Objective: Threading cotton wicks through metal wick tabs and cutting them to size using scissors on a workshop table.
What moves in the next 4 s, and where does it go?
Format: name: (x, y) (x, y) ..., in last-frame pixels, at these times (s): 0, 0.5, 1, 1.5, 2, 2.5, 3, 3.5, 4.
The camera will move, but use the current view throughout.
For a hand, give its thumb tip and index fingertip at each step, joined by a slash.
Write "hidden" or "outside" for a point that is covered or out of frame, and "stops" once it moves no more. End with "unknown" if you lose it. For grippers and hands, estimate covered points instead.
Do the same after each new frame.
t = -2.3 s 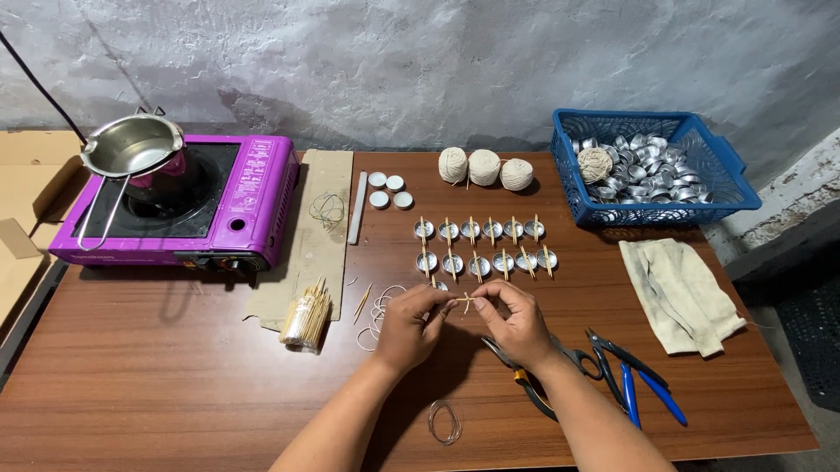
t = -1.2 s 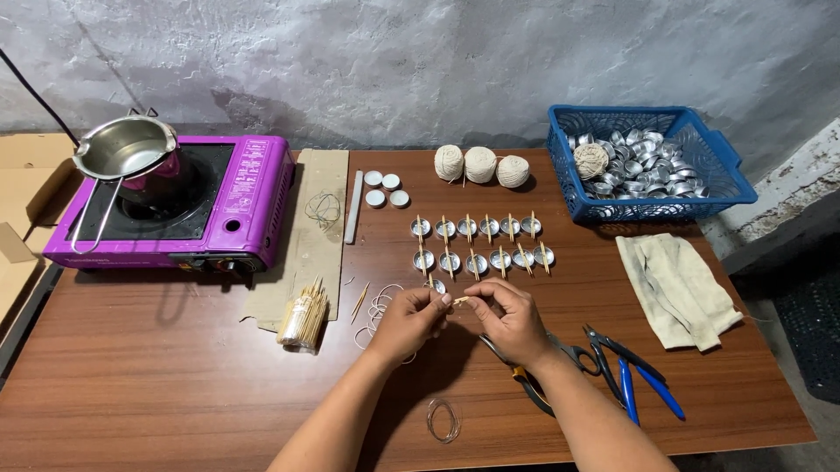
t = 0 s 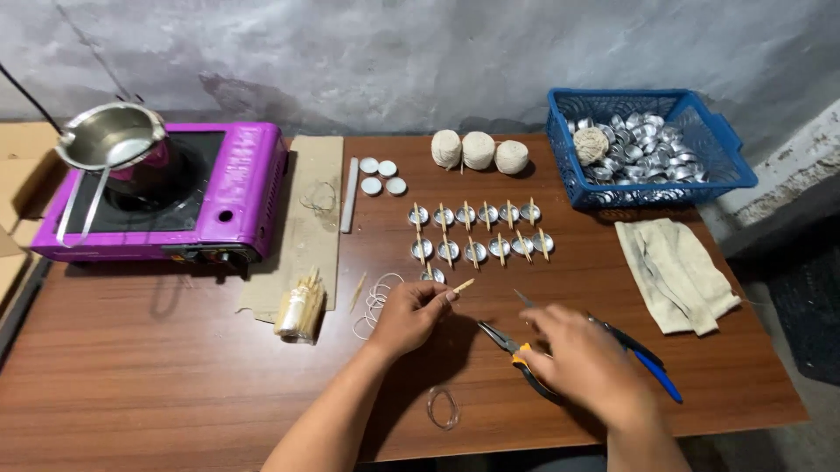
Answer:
wooden toothpick holder with cotton wick: (459, 288) (462, 289) (467, 296) (467, 296) (470, 300) stops
yellow and black needle-nose pliers: (521, 355) (519, 337) (507, 334) (499, 335) stops
left hand: (454, 294)/(456, 306) (456, 295)/(459, 304) (460, 303)/(463, 307) (462, 304)/(464, 306) stops
right hand: (521, 358)/(520, 317) (517, 346)/(521, 342) (506, 345)/(489, 335) (496, 346)/(493, 325) (494, 345)/(488, 333) (492, 344)/(486, 342) (495, 343)/(487, 338) (495, 343)/(486, 325) (494, 345)/(492, 346)

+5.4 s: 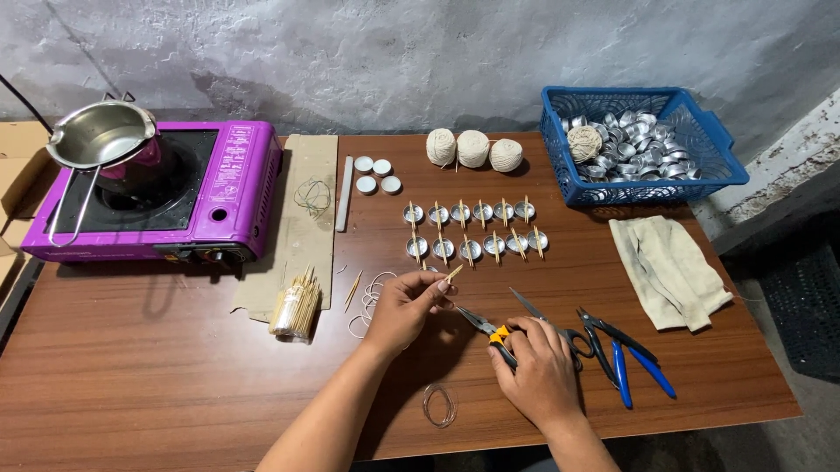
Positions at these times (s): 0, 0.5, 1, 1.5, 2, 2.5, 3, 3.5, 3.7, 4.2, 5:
wooden toothpick holder with cotton wick: (449, 278) (451, 280) (449, 275) (457, 282) (456, 285) (458, 289) (456, 288) (454, 284) (451, 281) (448, 279) (427, 266)
left hand: (445, 286)/(452, 284) (448, 291)/(451, 285) (445, 282)/(450, 278) (453, 290)/(457, 289) (455, 292)/(460, 296) (454, 295)/(456, 300) (451, 291)/(456, 295) (449, 294)/(453, 300) (446, 291)/(451, 297) (443, 289)/(447, 297) (427, 273)/(431, 281)
right hand: (492, 352)/(508, 349) (493, 315)/(490, 296) (456, 271)/(450, 265) (463, 273)/(456, 276) (463, 276)/(449, 267) (462, 280)/(454, 282) (468, 276)/(457, 264) (617, 147)/(612, 147) (602, 159)/(608, 160) (630, 127)/(628, 129) (629, 115)/(625, 113)

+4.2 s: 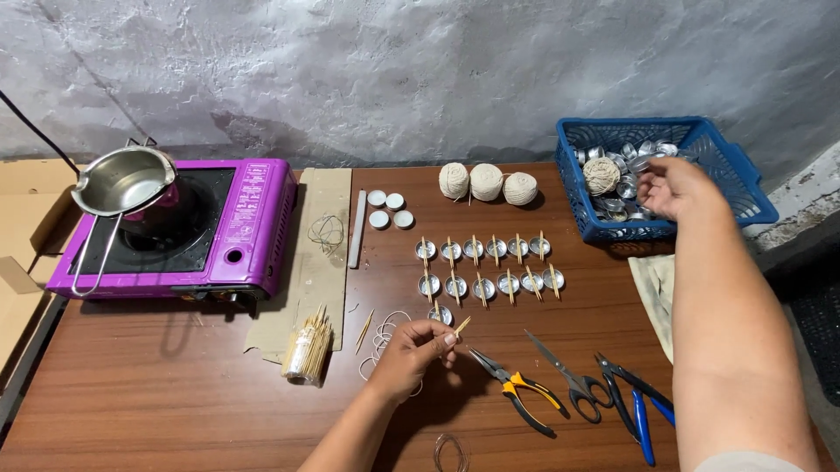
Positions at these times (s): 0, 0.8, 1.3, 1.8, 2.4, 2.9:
wooden toothpick holder with cotton wick: (459, 328) (438, 313) (430, 299) (442, 309) (455, 317) (473, 319)
aluminum tealight cup: (639, 164) (637, 158) (472, 319) (466, 325) stops
left hand: (454, 339)/(458, 347) (437, 321)/(441, 329) (428, 308)/(433, 306) (443, 316)/(447, 314) (454, 322)/(459, 314) (443, 316)/(443, 308)
right hand: (649, 163)/(646, 165) (647, 156)/(643, 153) (484, 331)/(478, 328) (472, 334)/(462, 324) (446, 341)/(445, 347) (480, 344)/(480, 350)

